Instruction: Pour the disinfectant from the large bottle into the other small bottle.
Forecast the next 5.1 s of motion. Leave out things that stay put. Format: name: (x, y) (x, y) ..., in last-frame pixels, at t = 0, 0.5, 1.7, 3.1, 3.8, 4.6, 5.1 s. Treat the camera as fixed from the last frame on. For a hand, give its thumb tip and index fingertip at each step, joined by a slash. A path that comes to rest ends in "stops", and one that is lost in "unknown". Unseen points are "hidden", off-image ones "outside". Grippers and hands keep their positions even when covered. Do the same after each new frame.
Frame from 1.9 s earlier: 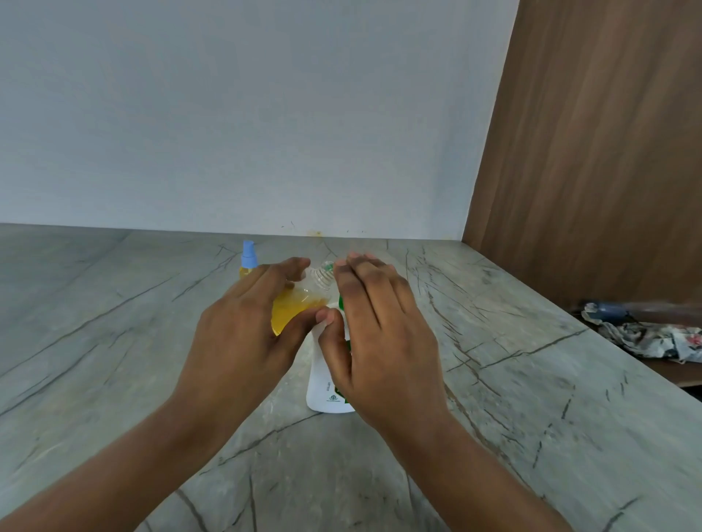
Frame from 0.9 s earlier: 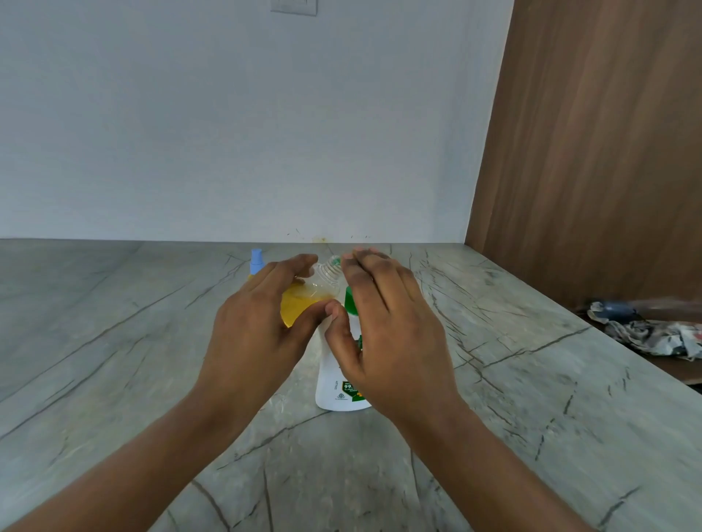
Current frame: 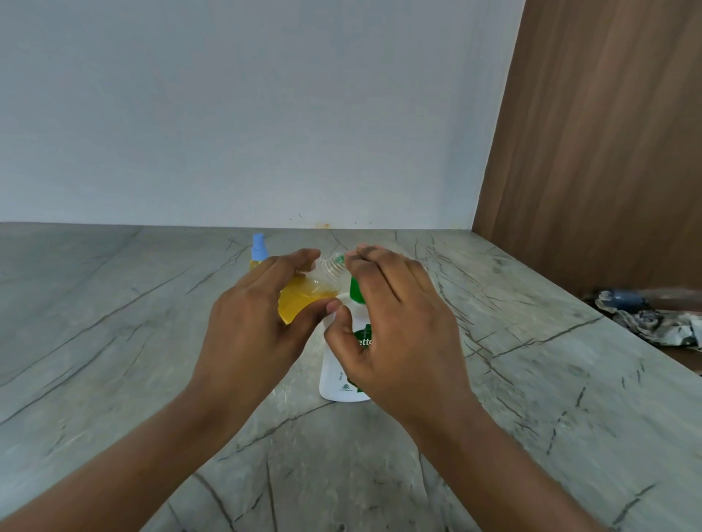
small round clear bottle: (303, 294) (303, 285) (303, 284) (306, 284) (303, 295) (308, 280) (302, 294)
left hand: (341, 296)/(321, 252) (344, 286)/(322, 241) (341, 287)/(321, 244) (339, 286)/(322, 242) (333, 296)/(319, 252) (337, 284)/(321, 237) (334, 295)/(316, 253)
right hand: (344, 296)/(354, 255) (345, 287)/(358, 243) (345, 286)/(357, 244) (346, 284)/(360, 244) (340, 292)/(353, 259) (345, 277)/(359, 240) (340, 295)/(351, 256)

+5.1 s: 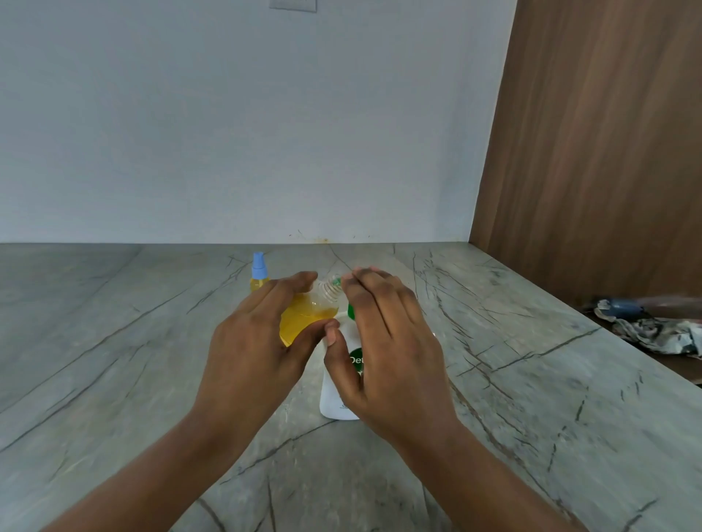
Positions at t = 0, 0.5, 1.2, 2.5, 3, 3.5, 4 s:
left hand: (332, 316)/(315, 275) (333, 302)/(319, 262) (336, 310)/(322, 273) stops
right hand: (338, 317)/(349, 278) (340, 296)/(353, 263) (345, 304)/(353, 274) (346, 307)/(352, 279) (342, 306)/(355, 266) (341, 307)/(354, 274) (338, 310)/(350, 272)

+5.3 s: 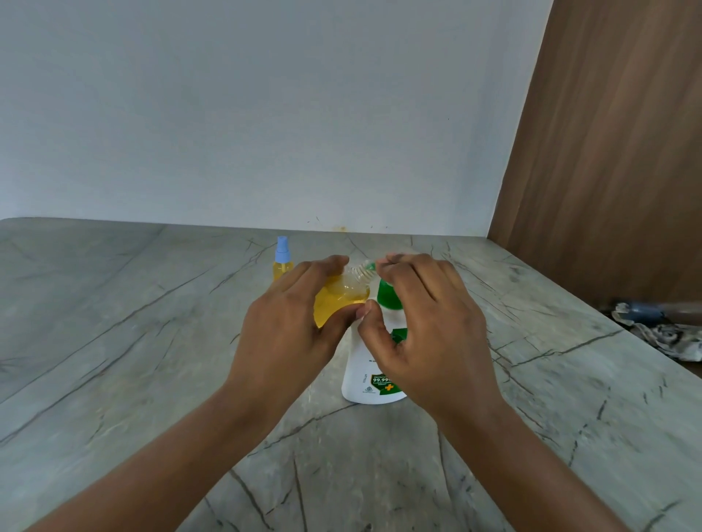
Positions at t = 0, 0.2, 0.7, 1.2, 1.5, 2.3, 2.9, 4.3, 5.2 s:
left hand: (365, 297)/(348, 258) (366, 288)/(349, 250) (368, 295)/(351, 256) (366, 294)/(347, 255) (368, 286)/(349, 247) (362, 297)/(347, 257) (367, 285)/(348, 243) (369, 296)/(349, 249) (366, 289)/(349, 242)
right hand: (372, 294)/(382, 266) (373, 281)/(381, 254) (378, 286)/(385, 266) (371, 294)/(382, 264) (372, 281)/(384, 255) (371, 293)/(382, 269) (375, 281)/(385, 252) (376, 293)/(389, 255) (376, 281)/(387, 247)

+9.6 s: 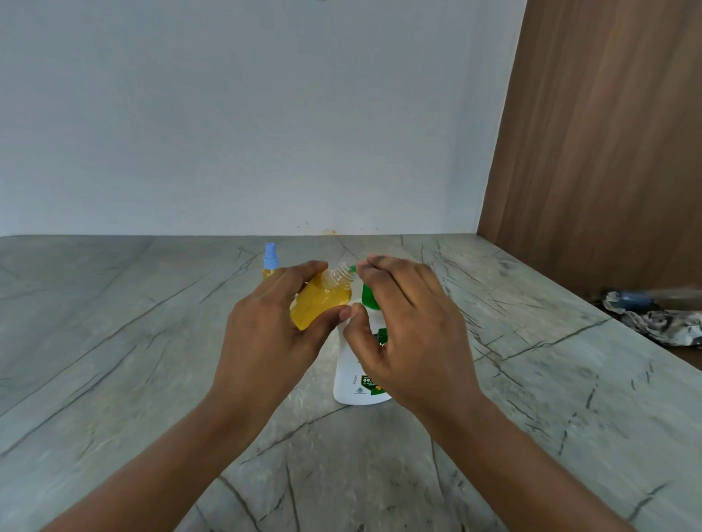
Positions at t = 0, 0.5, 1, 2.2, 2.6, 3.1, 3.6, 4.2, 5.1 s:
left hand: (358, 304)/(328, 260) (357, 293)/(331, 250) (350, 305)/(330, 262) (360, 293)/(331, 254) (344, 303)/(326, 262) (354, 290)/(332, 247) (353, 300)/(327, 261) (352, 298)/(328, 255) (348, 297)/(324, 262)
right hand: (359, 296)/(365, 264) (362, 285)/(368, 253) (360, 294)/(367, 268) (357, 290)/(366, 259) (349, 295)/(359, 269) (357, 285)/(365, 253) (355, 295)/(360, 268) (358, 289)/(367, 257) (364, 290)/(368, 248)

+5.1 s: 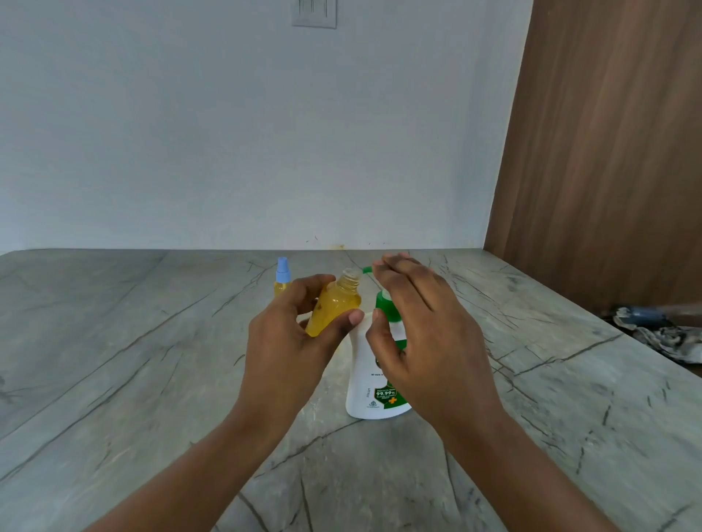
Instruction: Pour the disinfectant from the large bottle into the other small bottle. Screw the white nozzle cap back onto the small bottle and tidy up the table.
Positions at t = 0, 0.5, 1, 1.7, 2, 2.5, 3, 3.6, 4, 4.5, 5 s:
small round clear bottle: (332, 307) (321, 317) (293, 349) (295, 375) (296, 376) (290, 384) (278, 394) (274, 397) stops
white spray nozzle cap with tube: hidden hidden hidden (431, 349) (438, 343) (469, 336) (378, 309) (311, 282) (285, 310) (275, 339) (277, 343)
left hand: (362, 311)/(338, 277) (342, 311)/(327, 282) (313, 343)/(296, 313) (309, 377)/(298, 343) (309, 379)/(296, 340) (306, 390)/(295, 351) (299, 408)/(289, 365) (284, 407)/(289, 365) stops
right hand: (378, 304)/(381, 263) (355, 325)/(399, 225) (355, 356)/(382, 306) (407, 298)/(423, 267) (444, 344)/(434, 317) (457, 337)/(463, 319) (365, 322)/(359, 301) (314, 298)/(292, 278) (284, 326)/(260, 314) (275, 353)/(251, 345) (274, 358)/(257, 348)

